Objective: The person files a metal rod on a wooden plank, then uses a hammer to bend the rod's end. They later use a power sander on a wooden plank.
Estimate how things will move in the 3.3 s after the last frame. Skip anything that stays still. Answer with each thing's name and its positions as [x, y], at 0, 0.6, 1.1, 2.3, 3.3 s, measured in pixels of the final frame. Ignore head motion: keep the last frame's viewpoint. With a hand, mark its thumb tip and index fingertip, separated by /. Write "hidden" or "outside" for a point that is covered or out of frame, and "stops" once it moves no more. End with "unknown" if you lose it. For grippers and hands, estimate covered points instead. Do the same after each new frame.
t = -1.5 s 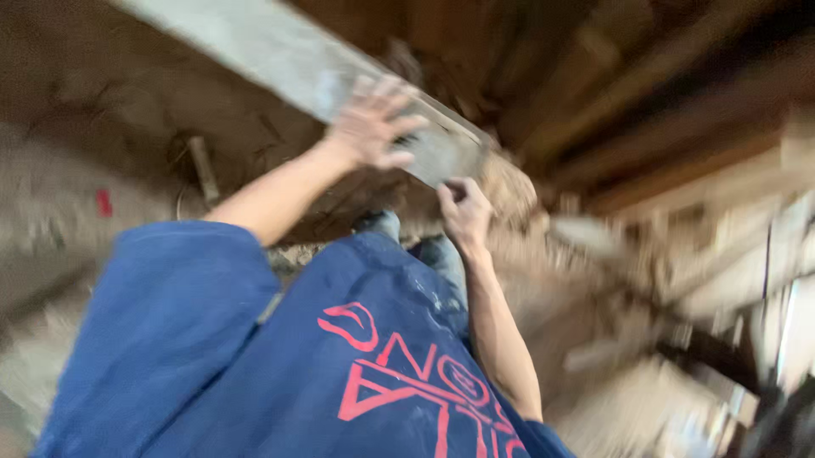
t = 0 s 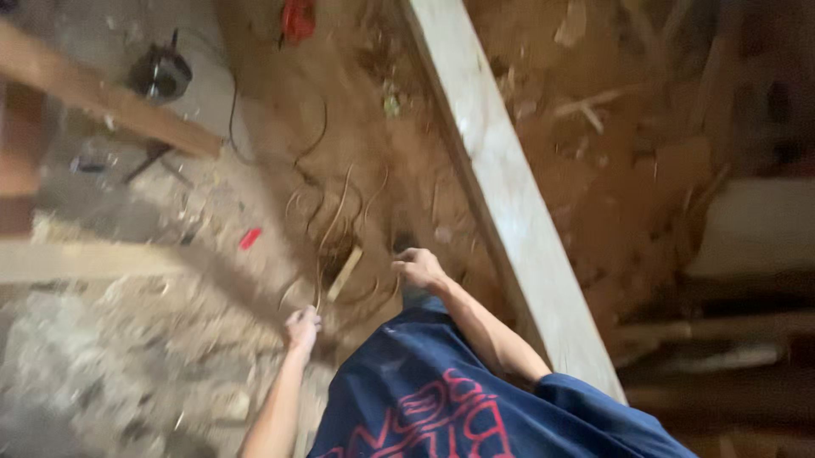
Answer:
red power sander: [297, 19] [297, 19] [297, 19] outside [156, 23]
left hand: [309, 294]/[315, 297] [227, 116]/[244, 123] outside [240, 45]/[248, 56] [329, 111]/[342, 112]
right hand: [395, 264]/[397, 259] [348, 40]/[349, 47] outside/[286, 5] outside [96, 18]/[98, 11]

